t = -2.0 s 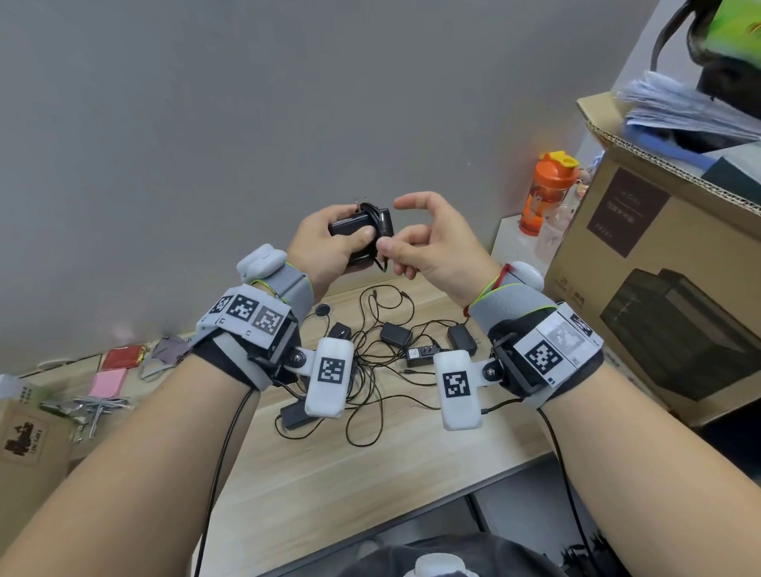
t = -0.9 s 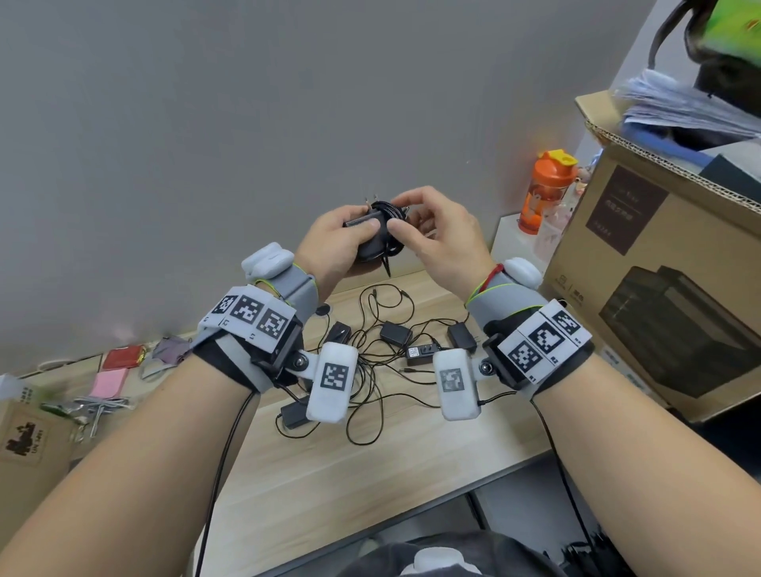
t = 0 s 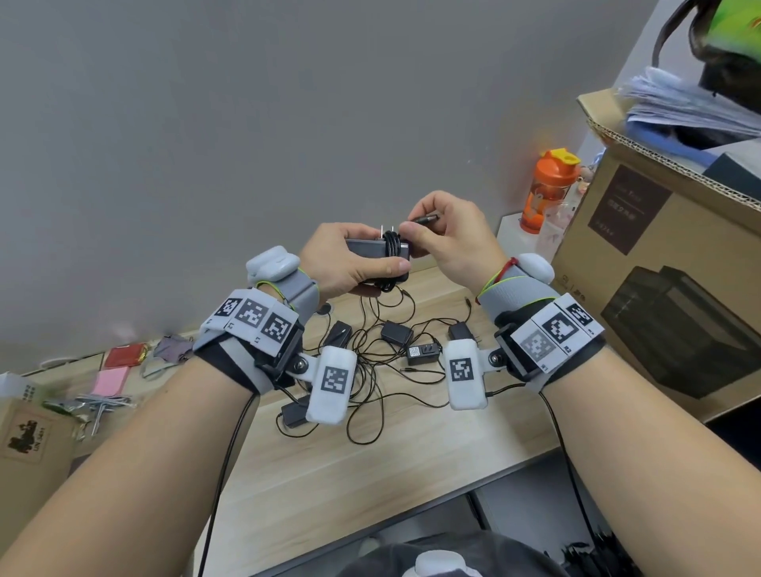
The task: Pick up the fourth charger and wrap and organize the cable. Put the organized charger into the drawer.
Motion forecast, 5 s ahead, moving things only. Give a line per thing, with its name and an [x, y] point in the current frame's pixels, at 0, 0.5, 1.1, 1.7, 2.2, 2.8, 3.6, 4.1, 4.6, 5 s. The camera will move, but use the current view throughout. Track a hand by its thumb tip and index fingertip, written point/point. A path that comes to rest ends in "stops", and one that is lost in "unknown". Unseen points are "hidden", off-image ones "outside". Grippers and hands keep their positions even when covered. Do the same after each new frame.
black charger with cable: [380, 253] [393, 264] [417, 282] [523, 362] [577, 470] [548, 530] [532, 545] stops
left hand: [408, 266]/[393, 244] [424, 287]/[403, 256] [441, 282]/[411, 272] [501, 354]/[497, 351] [551, 466]/[554, 457] [530, 535]/[536, 525] [519, 557]/[517, 553] [528, 540]/[536, 550] [502, 469]/[505, 475] [385, 398]/[384, 404]
right hand: [399, 227]/[411, 224] [413, 217]/[423, 219] [434, 249]/[416, 273] [523, 364]/[523, 353] [570, 460]/[573, 450] [547, 529]/[550, 510] [531, 554]/[535, 530] [544, 520]/[548, 512] [530, 457]/[531, 462] [427, 388]/[428, 393]

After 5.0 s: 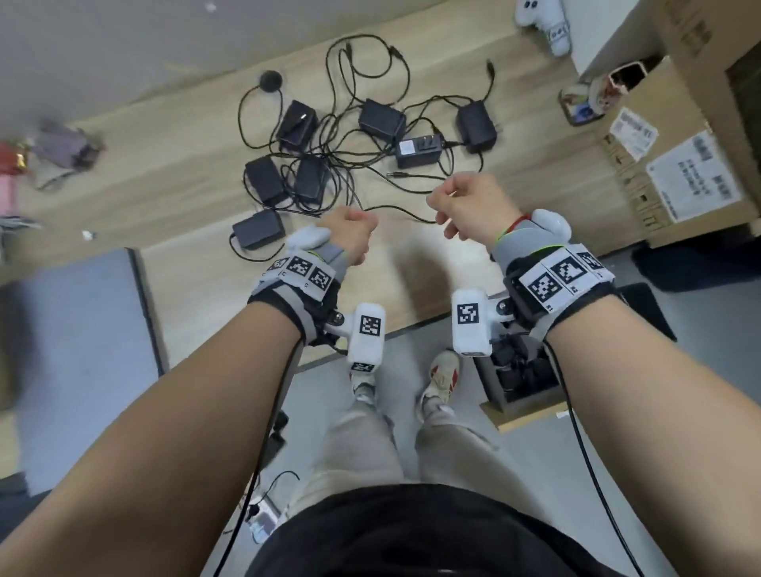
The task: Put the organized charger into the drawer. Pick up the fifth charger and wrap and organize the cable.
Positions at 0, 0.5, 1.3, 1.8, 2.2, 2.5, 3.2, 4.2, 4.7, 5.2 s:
black charger with cable: [258, 230] [268, 223] [257, 45] outside outside outside outside hidden outside outside
left hand: [371, 215]/[371, 222] [289, 226]/[249, 218] [276, 50]/[268, 56] outside outside outside outside outside outside outside
right hand: [432, 200]/[433, 207] [326, 211]/[328, 216] [264, 167]/[280, 180] outside outside outside unknown

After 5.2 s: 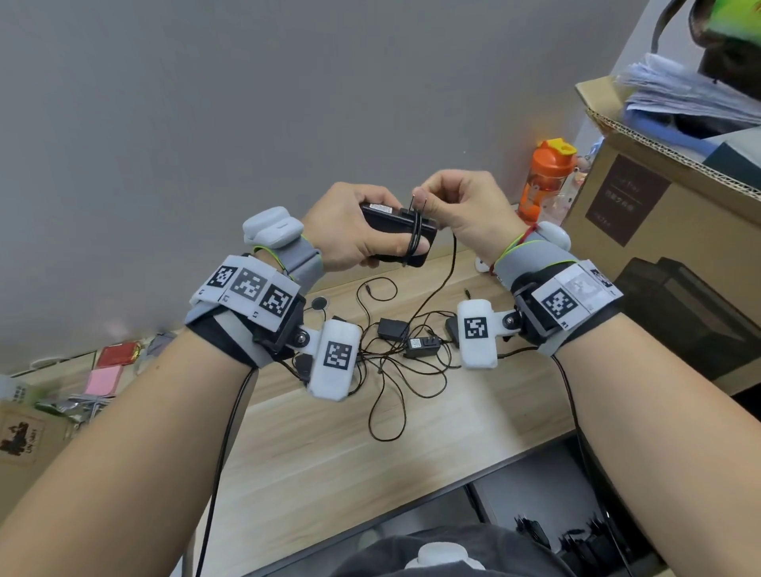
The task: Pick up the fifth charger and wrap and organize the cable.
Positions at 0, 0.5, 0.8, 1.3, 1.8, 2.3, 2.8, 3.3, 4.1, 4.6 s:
black charger with cable: [397, 233] [360, 210] [369, 232] [387, 218] [357, 223] [381, 245] [386, 217] [348, 207] [386, 238] [377, 222]
left hand: [422, 243]/[402, 229] [397, 207]/[359, 206] [400, 238]/[368, 227] [412, 225]/[381, 214] [390, 221]/[356, 218] [409, 260]/[379, 242] [413, 227]/[388, 214] [381, 202]/[350, 203] [413, 244]/[398, 223] [384, 217]/[381, 210]
right hand: [411, 194]/[418, 208] [386, 232]/[383, 249] [399, 197]/[398, 206] [406, 212]/[404, 232] [379, 238]/[381, 257] [398, 204]/[410, 207] [405, 220]/[409, 246] [383, 251]/[377, 269] [406, 213]/[414, 205] [394, 232]/[412, 212]

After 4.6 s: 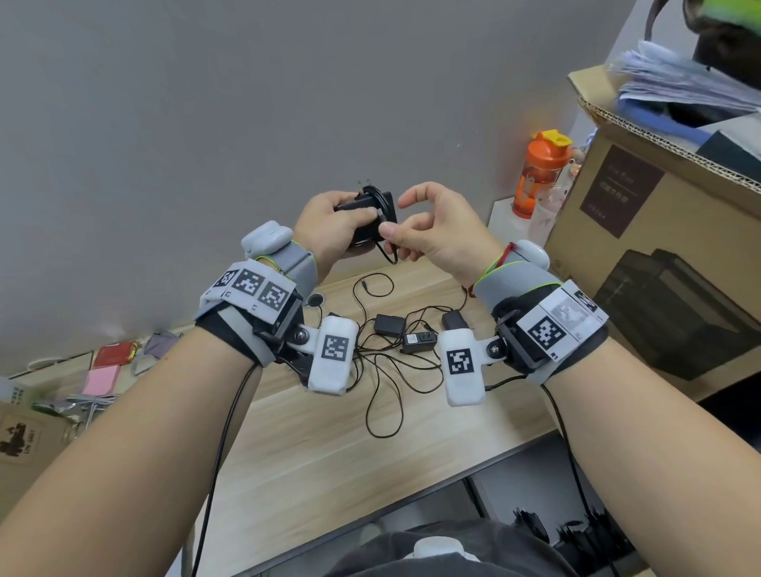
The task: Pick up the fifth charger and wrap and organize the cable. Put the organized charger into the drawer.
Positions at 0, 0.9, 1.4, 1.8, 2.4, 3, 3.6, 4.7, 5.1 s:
black charger with cable: [366, 218] [383, 224] [379, 227] [366, 234] [386, 253] [391, 245] [438, 289] [563, 509] [563, 507]
left hand: [373, 212]/[371, 205] [385, 222]/[378, 206] [374, 214]/[377, 208] [377, 185]/[382, 222] [411, 265]/[398, 246] [420, 256]/[396, 235] [430, 266]/[432, 278] [526, 516]/[526, 513] [507, 526]/[506, 522]
right hand: [383, 227]/[402, 206] [402, 210]/[415, 192] [400, 219]/[399, 191] [392, 218]/[391, 205] [419, 194]/[423, 196] [407, 227]/[408, 237] [442, 287]/[444, 284] [559, 503]/[566, 487] [562, 507]/[568, 492]

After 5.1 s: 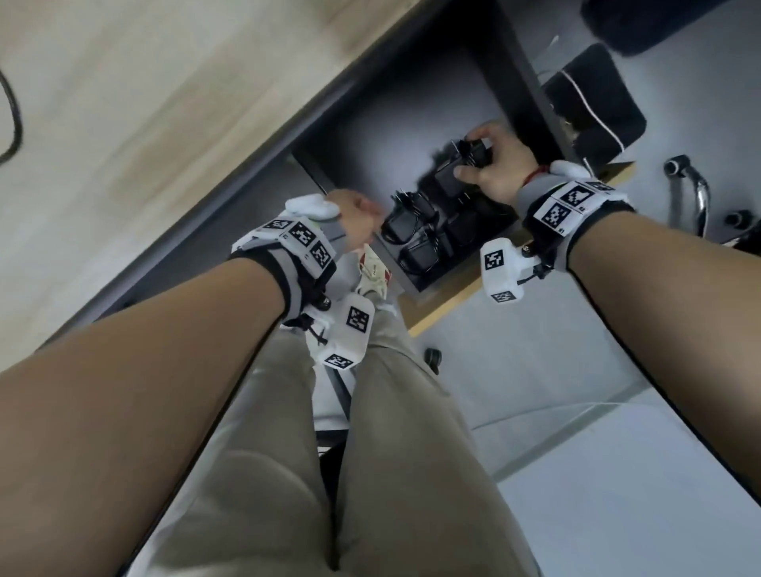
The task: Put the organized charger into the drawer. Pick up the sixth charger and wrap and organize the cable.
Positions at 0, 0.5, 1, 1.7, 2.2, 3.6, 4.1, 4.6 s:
black charger with cable: [458, 170] [447, 180] [435, 192] stops
left hand: [372, 227]/[375, 220] [380, 228]/[379, 217] [386, 213]/[392, 210] outside outside outside unknown
right hand: [455, 172]/[467, 145] [447, 184]/[457, 154] [452, 157]/[451, 149] outside outside unknown

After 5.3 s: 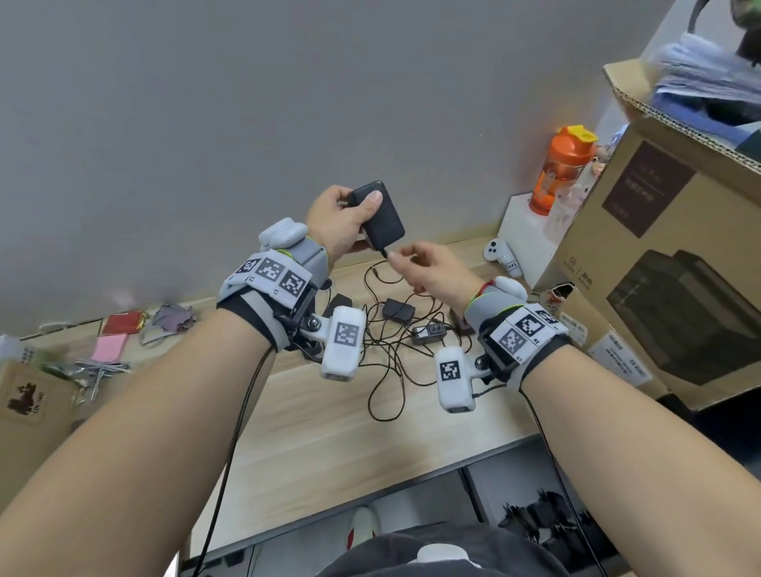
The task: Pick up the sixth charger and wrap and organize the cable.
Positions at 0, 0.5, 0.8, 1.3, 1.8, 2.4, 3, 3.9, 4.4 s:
black charger with cable: [377, 215] [401, 262] [401, 268] [387, 251] [396, 233] [366, 219] [374, 233] [391, 251] [395, 224]
left hand: [378, 195]/[364, 203] [416, 245]/[397, 231] [415, 261]/[407, 245] [378, 230]/[372, 226] [396, 219]/[387, 233] [366, 208]/[355, 221] [393, 223]/[374, 228] [404, 255]/[385, 242] [411, 224]/[389, 218]
right hand: [388, 256]/[392, 261] [412, 216]/[418, 248] [404, 216]/[408, 247] [407, 278]/[392, 230] [405, 223]/[395, 235] [403, 236]/[401, 260] [399, 242]/[403, 252] [406, 217]/[417, 223] [409, 233]/[408, 256]

